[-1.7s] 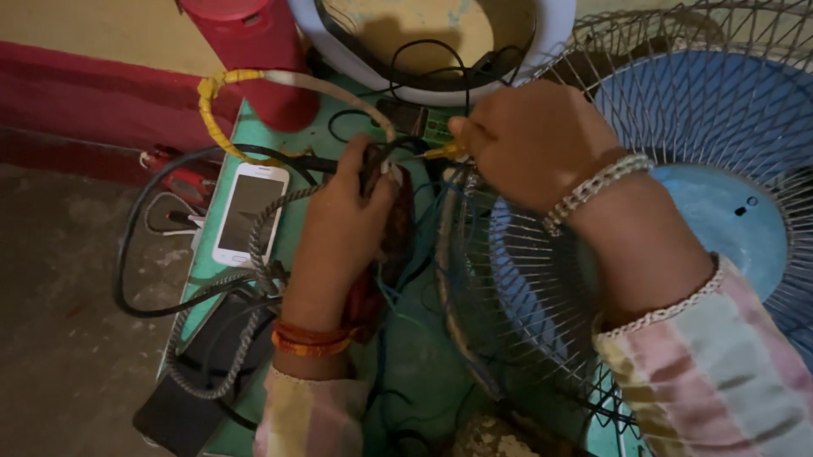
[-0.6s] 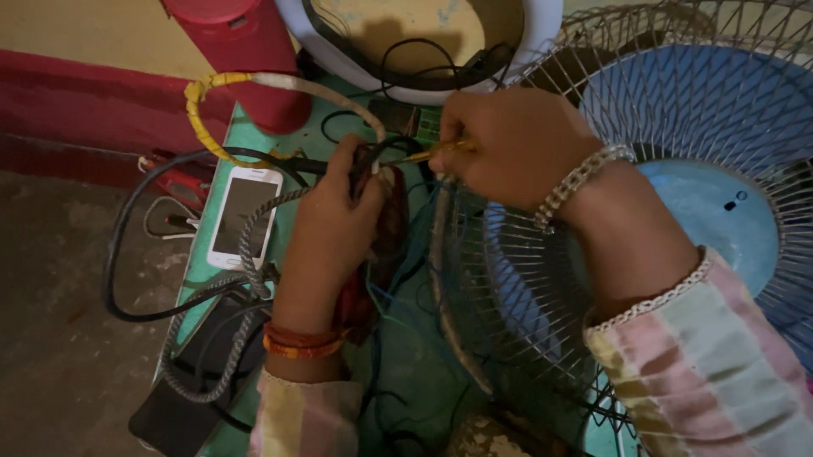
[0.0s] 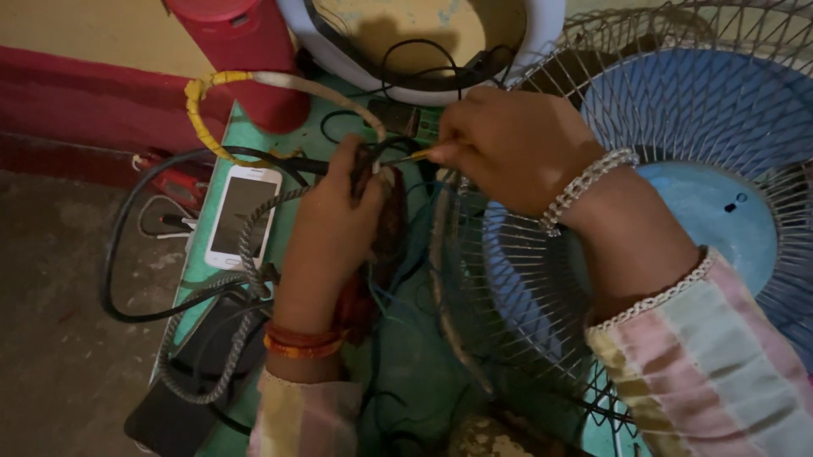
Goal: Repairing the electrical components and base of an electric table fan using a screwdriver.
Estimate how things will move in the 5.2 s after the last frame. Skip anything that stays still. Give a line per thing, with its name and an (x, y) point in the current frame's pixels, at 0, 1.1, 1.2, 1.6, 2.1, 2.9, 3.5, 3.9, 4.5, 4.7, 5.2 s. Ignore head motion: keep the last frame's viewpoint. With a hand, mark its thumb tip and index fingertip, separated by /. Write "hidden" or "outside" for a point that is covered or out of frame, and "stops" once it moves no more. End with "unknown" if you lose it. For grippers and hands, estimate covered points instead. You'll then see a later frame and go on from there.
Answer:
yellow-handled screwdriver: (429, 152) (424, 161) (423, 162) (434, 148) (453, 151) outside outside outside outside outside outside
black power cable: (146, 317) (146, 317) (146, 317) (146, 317) (146, 317) (146, 317) (146, 317) (146, 317) (146, 317) (146, 317) (229, 282)
left hand: (379, 177)/(355, 134) (377, 175)/(354, 133) (377, 173)/(353, 131) (376, 176)/(351, 136) (369, 211)/(294, 131) outside/(377, 400) outside/(518, 455) outside/(532, 436) outside/(504, 418) (476, 441)/(447, 372) (350, 281)/(313, 249)
right hand: (435, 151)/(455, 140) (426, 143)/(468, 161) (422, 142)/(457, 155) (434, 170)/(445, 144) (463, 165)/(470, 148) outside outside outside outside outside outside

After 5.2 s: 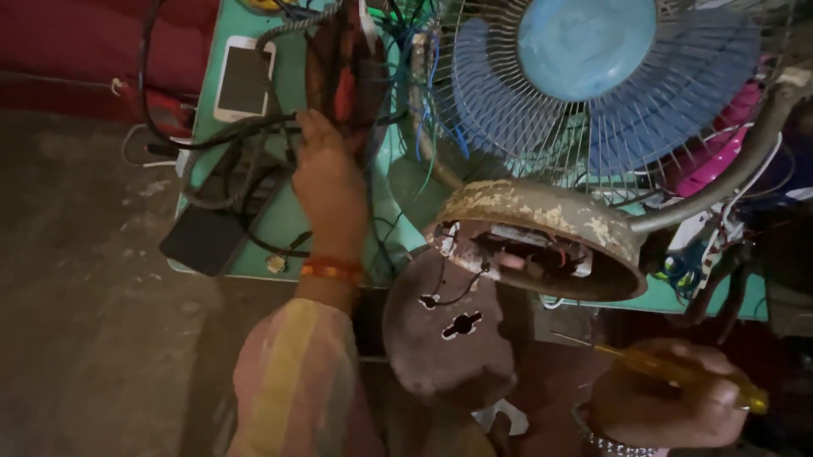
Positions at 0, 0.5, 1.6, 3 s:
yellow-handled screwdriver: (667, 369) (665, 361) (611, 364) (645, 399)
black power cable: (248, 127) (248, 104) (258, 119) (258, 119)
left hand: (344, 142)/(313, 109) (342, 117)/(307, 79) (499, 254)/(499, 240) (485, 312)/(470, 254)
right hand: (692, 373)/(725, 366) (730, 385)/(695, 364) (628, 397)/(647, 370) (697, 454)/(696, 420)

